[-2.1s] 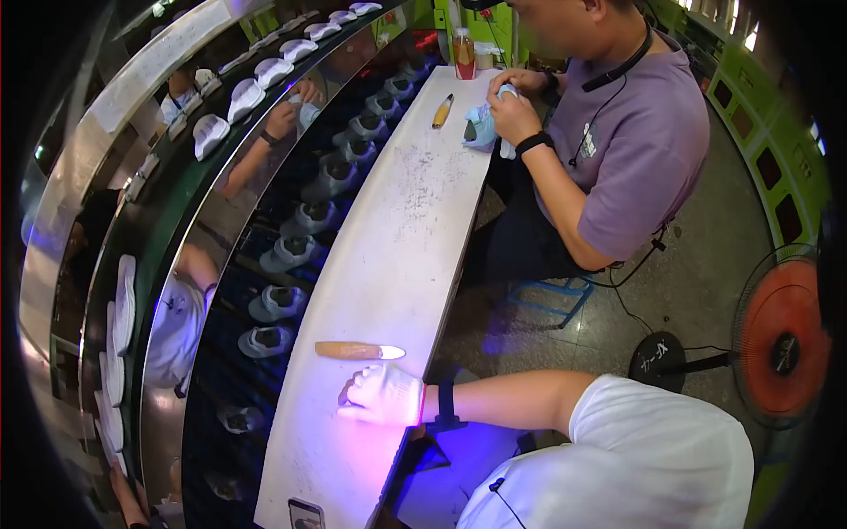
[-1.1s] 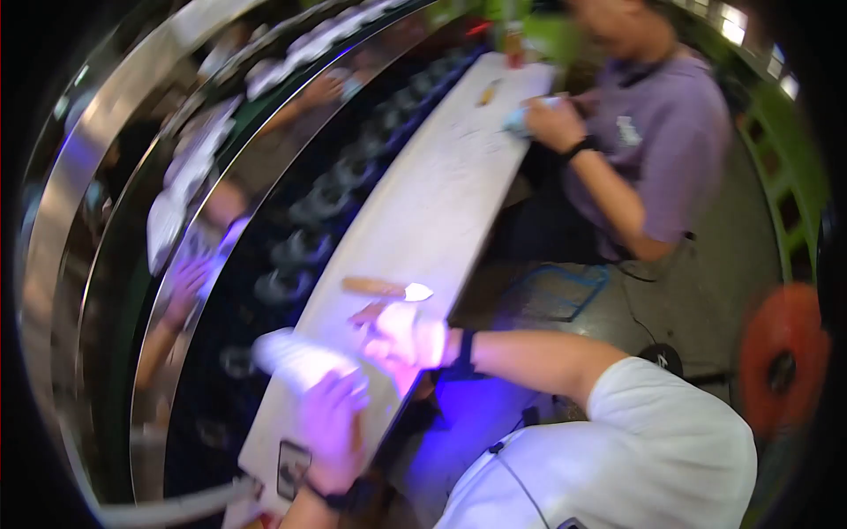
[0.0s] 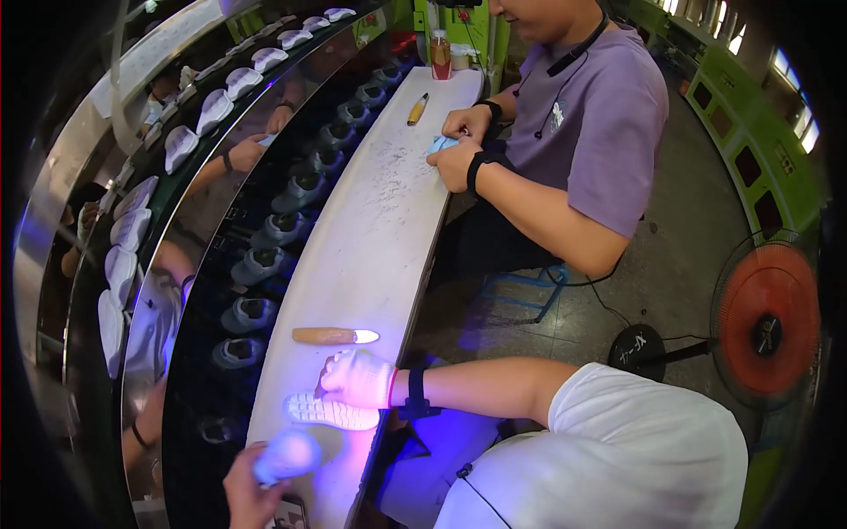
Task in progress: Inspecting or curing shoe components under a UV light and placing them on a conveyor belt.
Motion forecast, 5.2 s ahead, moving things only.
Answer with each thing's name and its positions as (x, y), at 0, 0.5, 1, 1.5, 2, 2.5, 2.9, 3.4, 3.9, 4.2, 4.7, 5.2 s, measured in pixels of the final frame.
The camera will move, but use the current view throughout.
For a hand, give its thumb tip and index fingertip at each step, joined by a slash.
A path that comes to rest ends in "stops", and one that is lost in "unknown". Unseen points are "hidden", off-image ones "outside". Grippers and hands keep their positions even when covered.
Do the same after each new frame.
white shoe sole: (331, 411) (328, 421) (371, 436) (374, 474) (372, 486) (359, 509) (361, 505) (383, 476) (399, 459) (398, 438) (380, 403) (310, 432)
light blue shoe upper: (285, 458) (331, 469) (282, 499) (324, 481) (333, 476) (328, 486) (329, 495) (336, 472) (352, 450) (359, 430) (333, 462) (266, 491)
left hand: (275, 472)/(263, 443) (366, 478)/(353, 457) (327, 467)/(312, 475) (378, 488)/(352, 494) (361, 497)/(344, 481) (389, 513)/(343, 498) (370, 512)/(326, 497) (382, 497)/(333, 470) (408, 460)/(374, 467) (406, 444)/(372, 448) (364, 466)/(313, 437) (334, 465)/(296, 454)
right hand: (333, 397)/(330, 394) (358, 438)/(347, 427) (359, 445)/(356, 423) (374, 483)/(370, 460) (386, 495)/(387, 469) (383, 490)/(365, 472) (374, 493)/(363, 472) (389, 476)/(366, 439) (400, 487)/(360, 453) (398, 466)/(380, 432) (365, 365)/(367, 373) (267, 409)/(277, 419)

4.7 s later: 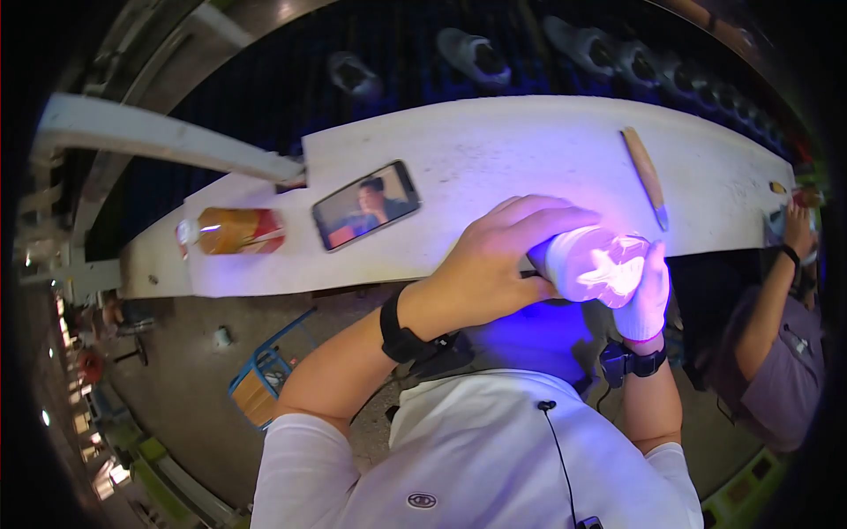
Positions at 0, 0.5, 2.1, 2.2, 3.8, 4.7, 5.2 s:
white shoe sole: (602, 264) (555, 198) hidden hidden hidden hidden hidden
light blue shoe upper: (556, 254) (538, 204) hidden hidden hidden hidden hidden
white shoe sole: hidden hidden hidden hidden (623, 174) (694, 301) (611, 302)
light blue shoe upper: (353, 73) (353, 73) (353, 73) (353, 73) (363, 58) (577, 237) (599, 259)
left hand: (562, 293)/(584, 218) (536, 251)/(511, 189) unknown
right hand: (660, 245)/(619, 235) (611, 149)/(592, 162) (581, 197)/(588, 184) (580, 197)/(588, 186) (580, 209)/(582, 199) (668, 249)/(658, 234) (592, 305)/(599, 288)

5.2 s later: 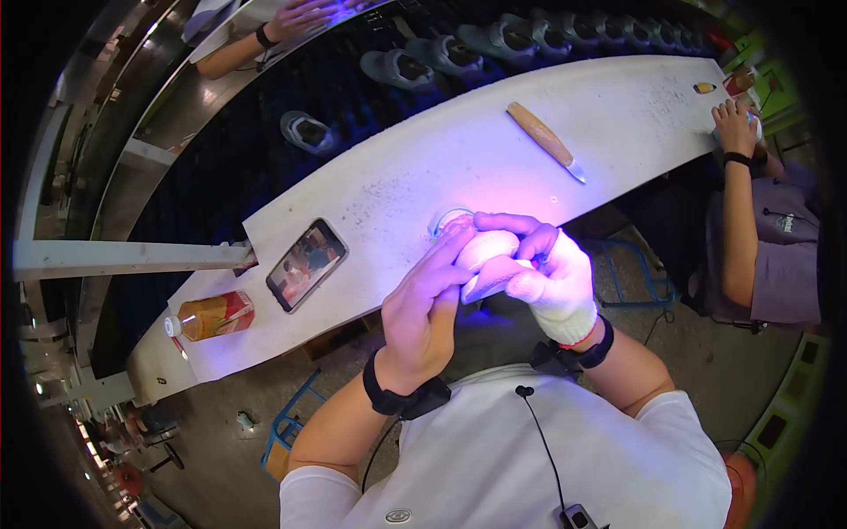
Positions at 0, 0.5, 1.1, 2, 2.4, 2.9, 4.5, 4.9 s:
white shoe sole: (495, 278) (484, 313) (430, 325) (421, 316) (513, 283) (521, 251) (452, 169) (522, 257)
light blue shoe upper: (476, 243) (466, 276) (429, 282) (409, 295) (497, 262) (520, 255) (437, 187) (497, 222)
left hand: (464, 287)/(460, 274) (481, 332)/(442, 320) (432, 311)/(420, 283) (422, 329)/(378, 276) (477, 314)/(483, 273) (518, 293)/(505, 269) (487, 199)/(433, 176) (498, 284)/(489, 239)
right hand: (506, 286)/(513, 268) (482, 330)/(508, 301) (453, 323)/(467, 290) (432, 302)/(438, 297) (500, 332)/(507, 274) (538, 316)/(554, 257) (444, 118)/(443, 140) (538, 238)/(482, 177)

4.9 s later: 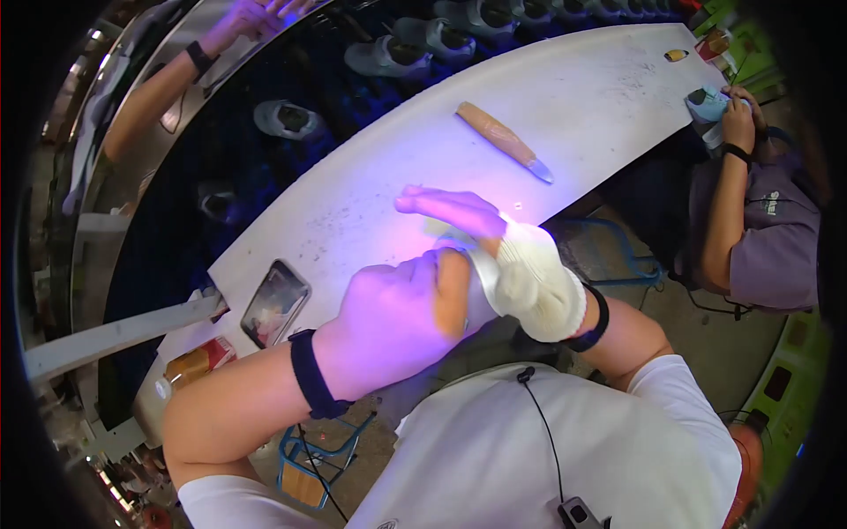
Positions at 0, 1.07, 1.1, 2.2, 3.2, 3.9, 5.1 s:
white shoe sole: hidden (66, 186) (66, 186) outside (471, 199) (468, 196) (461, 306)
light blue shoe upper: (218, 201) (218, 201) (218, 201) (218, 201) (218, 201) (281, 166) (427, 267)
white shoe sole: hidden (86, 119) (86, 119) outside (350, 157) stops
right hand: (490, 280)/(425, 206) (455, 192)/(460, 176) (453, 190)/(459, 176) (448, 189)/(459, 180) (482, 156)/(485, 127) (471, 180)/(466, 154) (478, 321)/(487, 289)

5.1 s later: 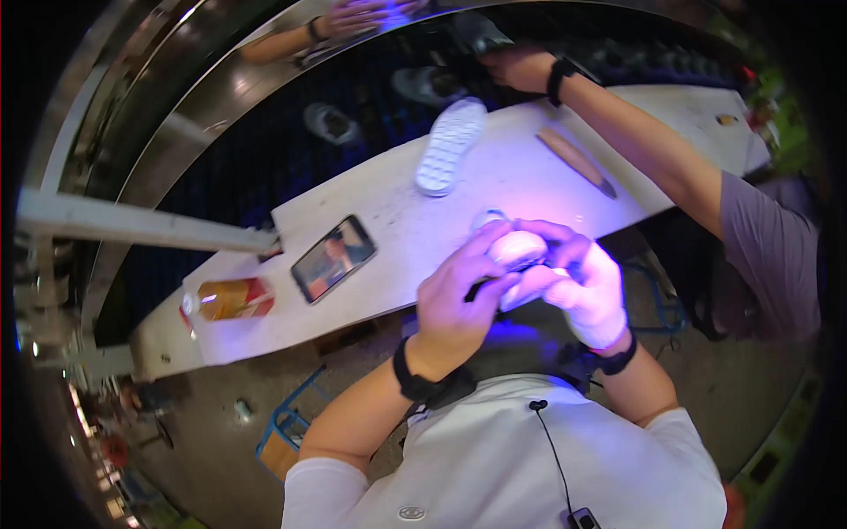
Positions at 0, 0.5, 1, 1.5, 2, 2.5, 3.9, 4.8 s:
white shoe sole: (532, 284) (524, 311) (503, 312) (457, 327) (463, 324) (555, 310) (504, 200) (560, 260)
light blue shoe upper: (510, 245) (517, 270) (507, 262) (464, 281) (453, 287) (541, 263) (465, 196) (560, 226)
left hand: (515, 280)/(500, 266) (518, 327)/(486, 307) (473, 301)/(484, 289) (465, 344)/(456, 306) (454, 338)/(425, 274) (528, 325)/(524, 286) (484, 247)/(466, 198) (532, 301)/(518, 241)
right hand: (549, 294)/(556, 274) (523, 319)/(547, 298) (496, 331)/(531, 303) (482, 321)/(506, 287) (472, 308)/(484, 299) (540, 333)/(558, 278) (521, 164)/(513, 166) (568, 236)/(521, 191)

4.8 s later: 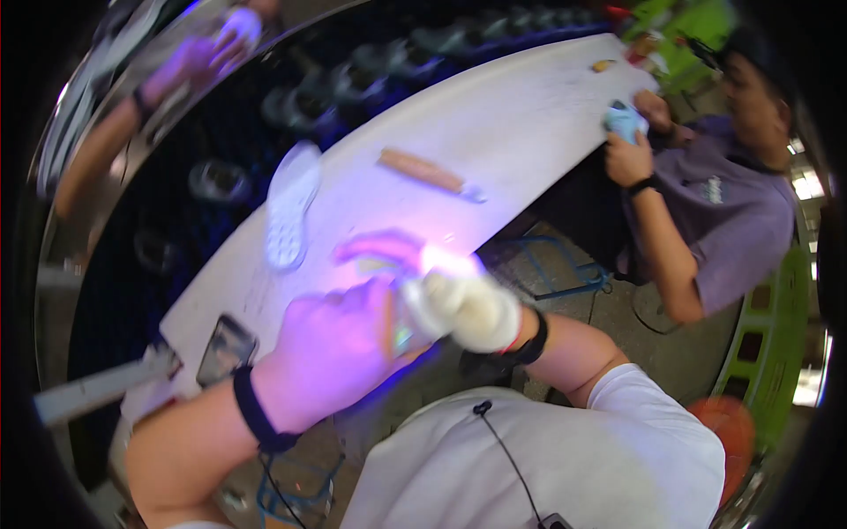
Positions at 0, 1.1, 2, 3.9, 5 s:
white shoe sole: (291, 205) (245, 211) (335, 251) (423, 365) (379, 384)
light blue shoe upper: (156, 250) (156, 250) (161, 291) (362, 324) (353, 344)
right hand: (408, 300)/(347, 258) (287, 303)/(270, 273) (342, 305)/(324, 264) (389, 346)/(385, 336) (386, 391)/(411, 356)

